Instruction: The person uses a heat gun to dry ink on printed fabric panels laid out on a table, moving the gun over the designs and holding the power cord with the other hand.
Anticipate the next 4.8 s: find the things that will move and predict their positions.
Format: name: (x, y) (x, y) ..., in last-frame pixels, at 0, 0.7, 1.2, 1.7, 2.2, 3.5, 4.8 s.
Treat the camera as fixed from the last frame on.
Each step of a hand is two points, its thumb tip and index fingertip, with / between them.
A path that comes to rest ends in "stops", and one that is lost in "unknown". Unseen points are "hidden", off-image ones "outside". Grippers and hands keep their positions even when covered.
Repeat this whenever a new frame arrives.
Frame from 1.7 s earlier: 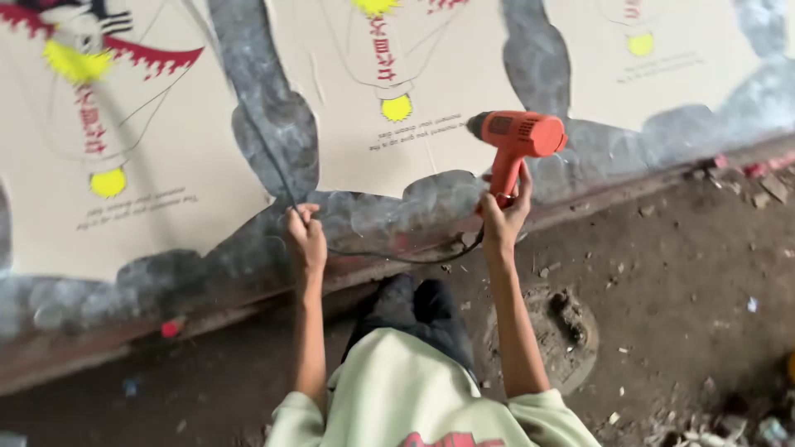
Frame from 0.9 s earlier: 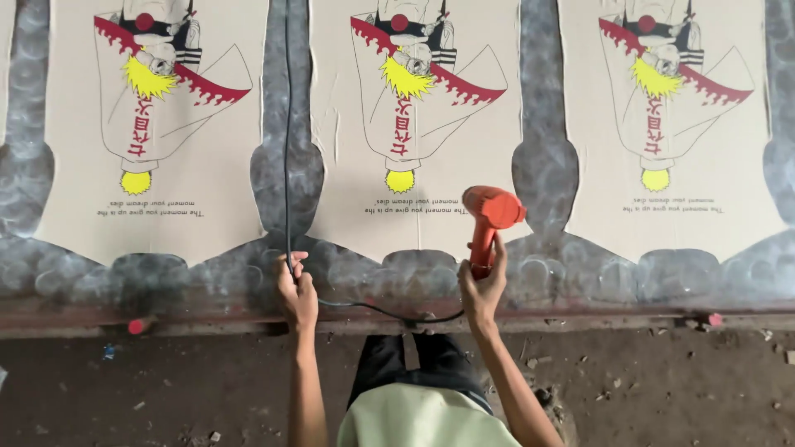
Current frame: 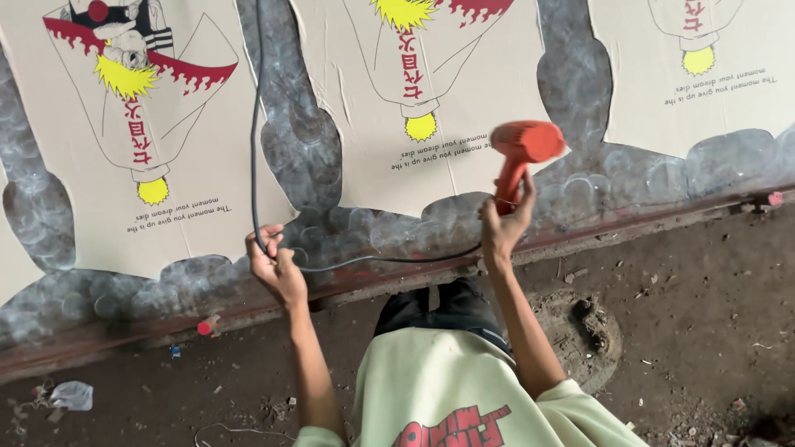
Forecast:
orange heat gun: (524, 149) (463, 126) (467, 117) (447, 111) (523, 46) outside outside
black power cord: (270, 256) (265, 266) (268, 254) (278, 234) (302, 228) (305, 214) (294, 209)
left hand: (285, 252)/(278, 231) (281, 262)/(270, 244) (282, 249)/(274, 230) (292, 229)/(290, 209) (319, 228)/(312, 213) (317, 205)/(307, 185) (305, 189)/(302, 198)
right hand: (489, 201)/(525, 168) (447, 189)/(472, 147) (447, 179)/(476, 138) (445, 178)/(462, 135) (500, 124)/(529, 76) (512, 42)/outside outside

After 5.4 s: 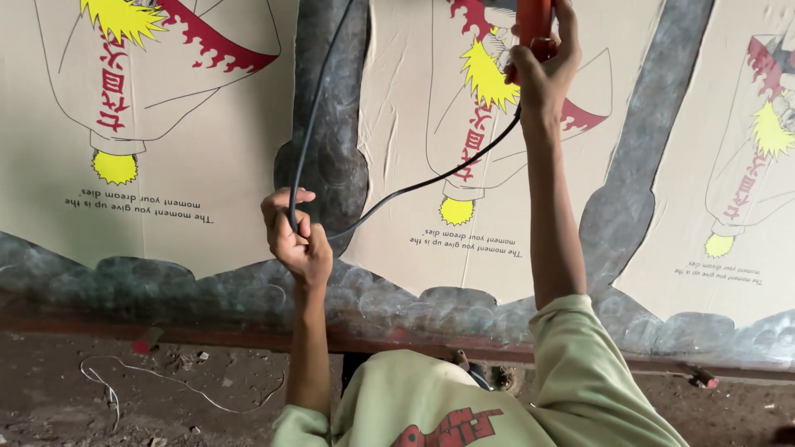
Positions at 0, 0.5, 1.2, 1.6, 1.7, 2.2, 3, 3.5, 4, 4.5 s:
orange heat gun: (534, 17) (556, 22) (514, 91) (537, 62) (569, 46) (481, 188) (570, 308) (539, 258) (467, 236) (520, 259)
black power cord: (296, 227) (294, 225) (296, 232) (310, 231) (311, 234) (330, 237) (328, 239) (294, 243) stops
left hand: (306, 221)/(309, 208) (302, 219)/(303, 214) (306, 221)/(310, 203) (319, 226)/(325, 205) (319, 228)/(327, 207) (339, 224)/(349, 215) (336, 234)/(339, 230) (300, 242)/(303, 236) (298, 239)/(302, 229) (299, 241)/(293, 230)
right hand: (523, 55)/outside (537, 61)/outside (504, 171)/(528, 119) (514, 129)/(544, 89) (529, 103)/(569, 67) (471, 250)/(494, 210) (523, 338)/(565, 326) (496, 301)/(538, 282) (437, 287)/(473, 261) (467, 292)/(513, 279)

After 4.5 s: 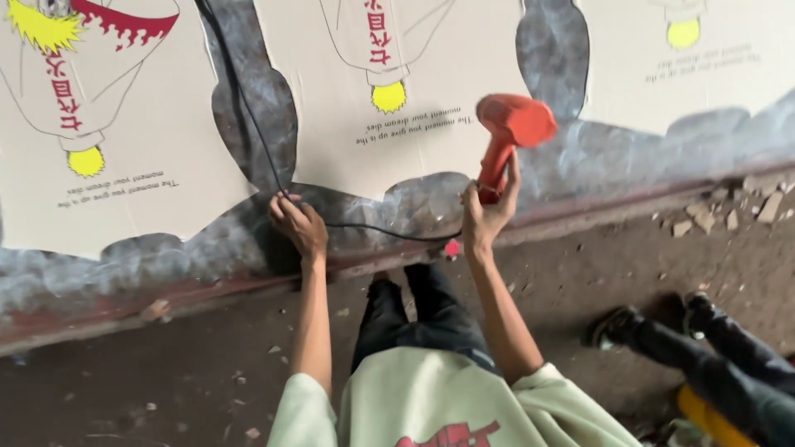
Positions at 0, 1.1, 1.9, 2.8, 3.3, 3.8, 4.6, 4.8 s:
orange heat gun: (512, 128) (466, 96) (629, 2) outside outside outside outside outside
black power cord: (292, 204) (282, 206) (319, 197) (309, 165) (290, 146) stops
left hand: (300, 202)/(291, 193) (285, 205)/(278, 194) (334, 192)/(323, 192) (324, 149)/(311, 153) (312, 139)/(299, 143) (315, 137)/(302, 141) (311, 132)/(301, 139) (309, 131)/(300, 139)
right hand: (470, 185)/(512, 152) (443, 167)/(474, 122) (578, 77)/(634, 31) outside unknown

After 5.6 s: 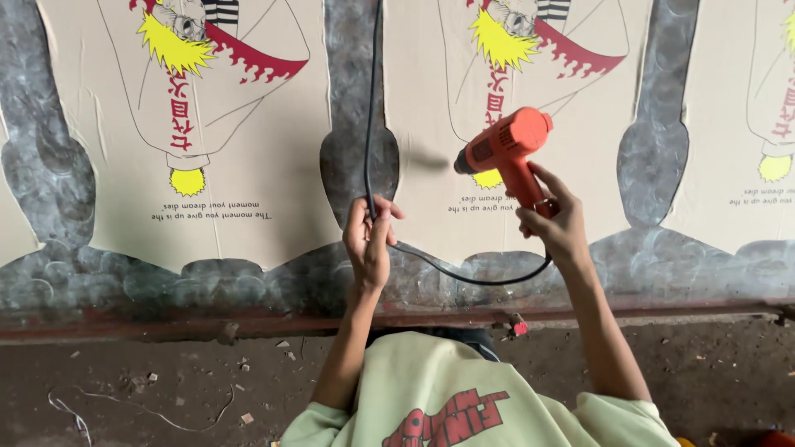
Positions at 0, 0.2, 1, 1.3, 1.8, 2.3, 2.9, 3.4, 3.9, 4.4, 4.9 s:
orange heat gun: (509, 147) (522, 96) (553, 28) (527, 146) (596, 212) (612, 181) (548, 159) (555, 203) (523, 229) (471, 152) (547, 104)
black power cord: (375, 220) (382, 222) (398, 212) (402, 218) (404, 233) (364, 231) (369, 245) (376, 237) (354, 236) (315, 242) (355, 241)
left hand: (382, 209)/(388, 210) (390, 213)/(396, 212) (408, 209)/(408, 209) (412, 217)/(411, 215) (412, 229)/(411, 225) (375, 224)/(373, 224) (377, 240)/(376, 241) (383, 232)/(381, 233) (360, 231)/(360, 231) (324, 238)/(321, 238) (362, 236)/(359, 236)
right hand: (520, 208)/(531, 160) (525, 158)/(540, 113) (544, 69)/(571, 32) (531, 204)/(544, 164) (570, 258)/(599, 230) (572, 226)/(613, 201) (529, 214)/(558, 180) (542, 256)/(567, 224) (498, 285)/(527, 251) (456, 216)/(481, 178) (521, 165)/(553, 129)

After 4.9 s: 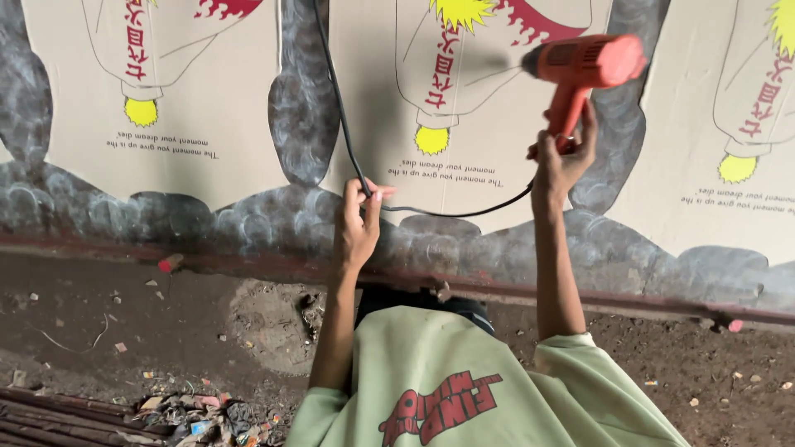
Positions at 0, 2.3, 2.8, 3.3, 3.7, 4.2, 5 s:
orange heat gun: (583, 68) hidden hidden hidden (492, 91) outside (588, 180)
black power cord: (369, 195) (384, 169) (380, 168) (386, 170) (388, 175) (404, 177) (404, 167)
left hand: (377, 191)/(373, 190) (393, 166)/(389, 169) (393, 165)/(386, 167) (393, 167)/(390, 166) (397, 173)/(395, 166) (413, 177)/(409, 170) (413, 171)/(409, 164)

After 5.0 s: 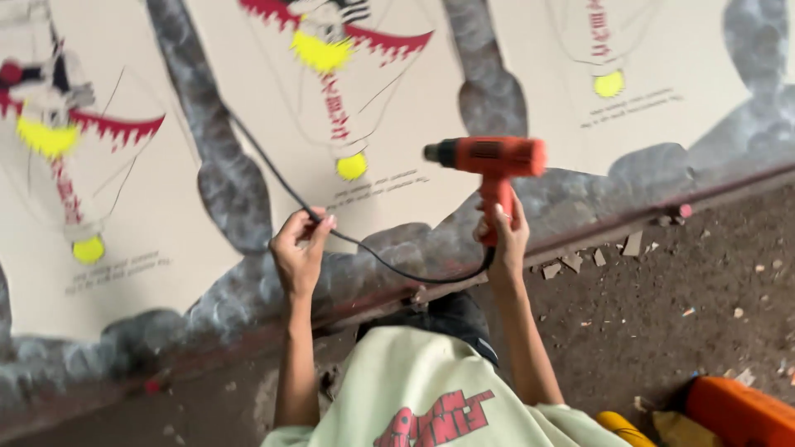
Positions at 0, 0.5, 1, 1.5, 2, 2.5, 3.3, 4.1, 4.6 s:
orange heat gun: (493, 160) (490, 182) (383, 201) (471, 196) (417, 170) (398, 166) (435, 104) (447, 9) outside
black power cord: (318, 220) (234, 244) (226, 269) (286, 268) (298, 273) (310, 269) (298, 270) (279, 244) (280, 238)
left hand: (327, 220)/(322, 214) (246, 238)/(239, 236) (235, 262)/(228, 260) (293, 264)/(288, 264) (307, 273)/(300, 271) (321, 269)/(312, 266) (307, 265)/(301, 265) (287, 240)/(278, 246) (290, 232)/(268, 235)
right hand: (495, 208)/(502, 186) (459, 228)/(491, 198) (392, 262)/(401, 219) (446, 253)/(474, 214) (412, 232)/(430, 189) (407, 227)/(418, 182) (428, 177)/(449, 129) (428, 93)/(456, 38) outside

